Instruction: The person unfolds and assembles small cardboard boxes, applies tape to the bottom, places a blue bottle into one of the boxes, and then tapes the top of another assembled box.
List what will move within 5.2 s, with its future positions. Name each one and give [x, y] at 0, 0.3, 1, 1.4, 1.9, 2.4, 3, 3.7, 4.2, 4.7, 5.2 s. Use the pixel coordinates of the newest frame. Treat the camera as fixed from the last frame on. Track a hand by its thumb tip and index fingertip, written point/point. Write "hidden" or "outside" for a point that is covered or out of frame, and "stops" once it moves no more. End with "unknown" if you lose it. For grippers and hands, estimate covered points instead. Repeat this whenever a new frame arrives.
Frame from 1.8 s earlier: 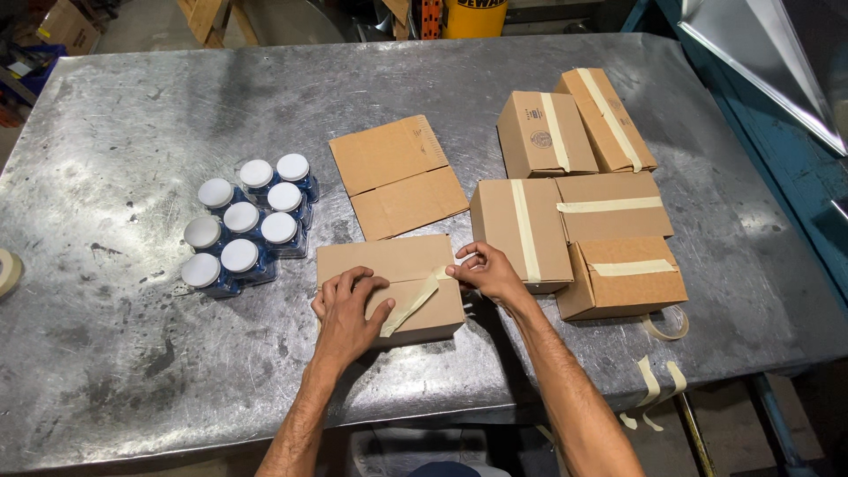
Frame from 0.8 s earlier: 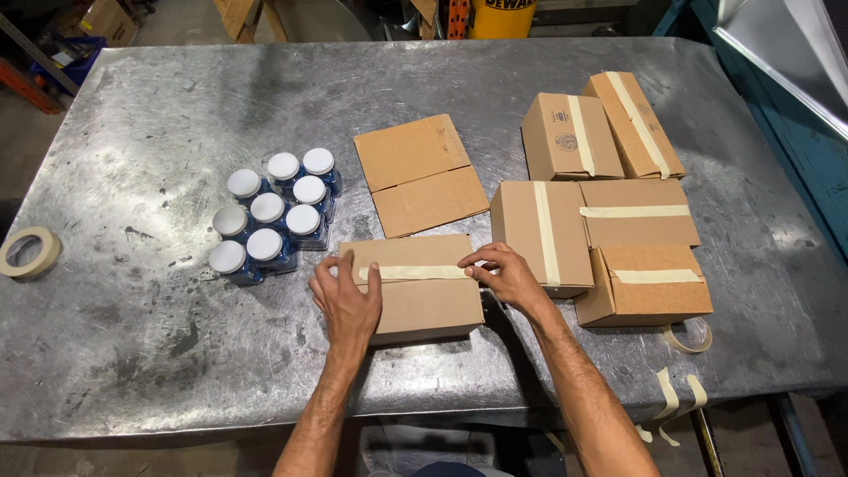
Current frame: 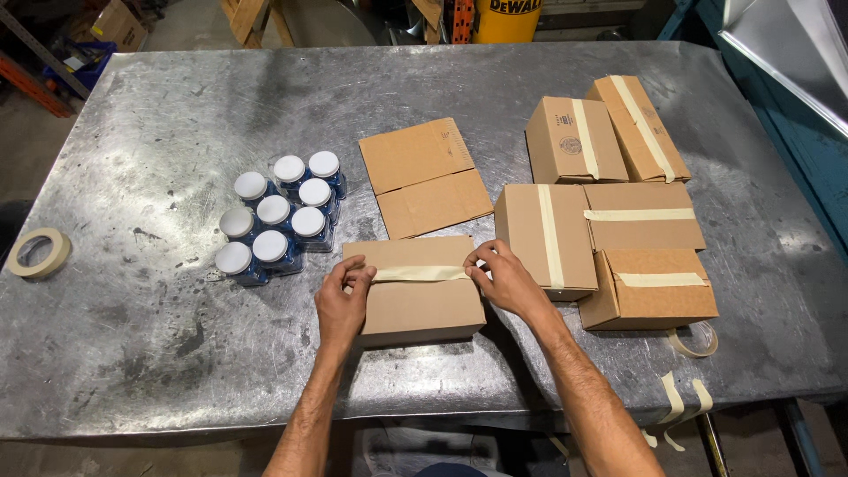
strip of masking tape: [419, 274] [418, 272] [420, 275] [416, 274] [414, 273] [409, 274] [407, 277] stops
left hand: [371, 270]/[363, 263] [372, 267]/[370, 271] [367, 270]/[363, 266] [365, 274]/[357, 262] [363, 273]/[356, 261] [352, 272]/[343, 265] [343, 277]/[341, 267] [404, 307]/[404, 283] [379, 316]/[364, 292] [390, 316]/[383, 291] [352, 299]/[335, 269]
right hand: [471, 270]/[470, 267] [468, 269]/[471, 267] [472, 272]/[469, 267] [466, 272]/[469, 266] [468, 264]/[470, 270] [456, 271]/[464, 275] [464, 273]/[474, 261] [412, 319]/[406, 285] [433, 321]/[455, 284] [414, 317]/[420, 286] [486, 269]/[484, 256]

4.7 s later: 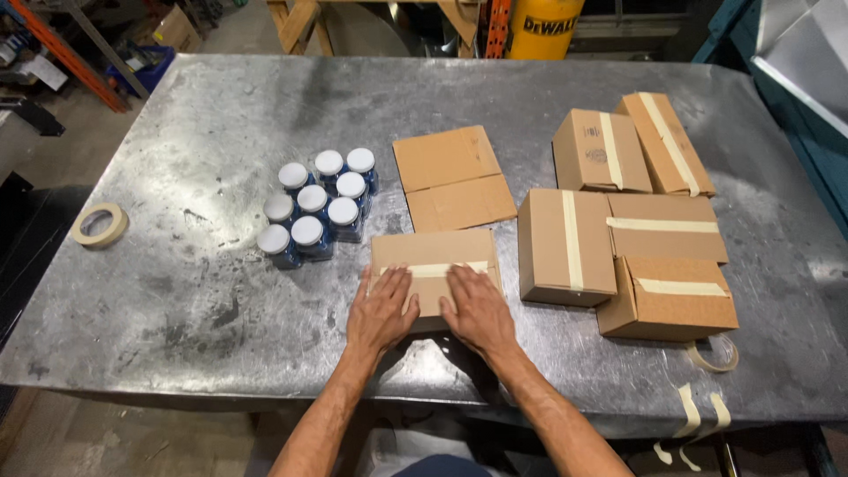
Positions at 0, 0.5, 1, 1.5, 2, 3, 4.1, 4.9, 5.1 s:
plain brown cardboard box: [435, 280] [437, 281] [441, 273] [450, 274] [451, 296] [444, 308] stops
blue jar with white lid: [311, 237] [311, 237] [311, 237] [311, 237] [311, 237] [311, 237] [311, 237] [329, 226] [399, 235]
left hand: [417, 295]/[412, 272] [385, 273]/[370, 246] [374, 251]/[400, 255] [360, 261]/[368, 261] [369, 286]/[376, 275] [363, 308]/[366, 301] [357, 266]/[348, 252] [335, 242]/[307, 216] [402, 259]/[382, 223]
right hand: [439, 299]/[446, 272] [512, 257]/[509, 246] [508, 247]/[486, 254] [549, 250]/[515, 242] [544, 289]/[521, 279] [533, 314]/[521, 286] [495, 275]/[489, 250] stops

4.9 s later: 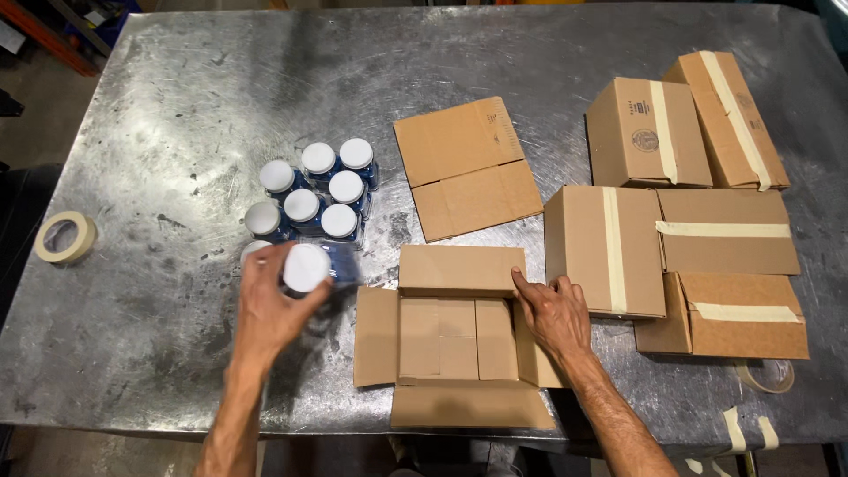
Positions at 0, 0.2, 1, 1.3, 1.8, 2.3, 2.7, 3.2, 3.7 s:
blue jar with white lid: [319, 266] [406, 281] [484, 327] [469, 328] [460, 330] stops
left hand: [328, 288]/[291, 253] [411, 313]/[384, 265] [497, 354]/[472, 297] [478, 348]/[468, 305] [434, 311]/[434, 286] [388, 337]/[370, 305] [375, 337]/[371, 314] [381, 376]/[410, 340] [410, 354]/[383, 308]
right hand: [521, 297]/[513, 277] [523, 298]/[512, 278] [518, 297]/[513, 268] [517, 297]/[513, 269] [518, 297]/[515, 269] [578, 337]/[581, 315] [584, 341]/[577, 327] [544, 408]/[520, 373] [521, 381]/[537, 337]

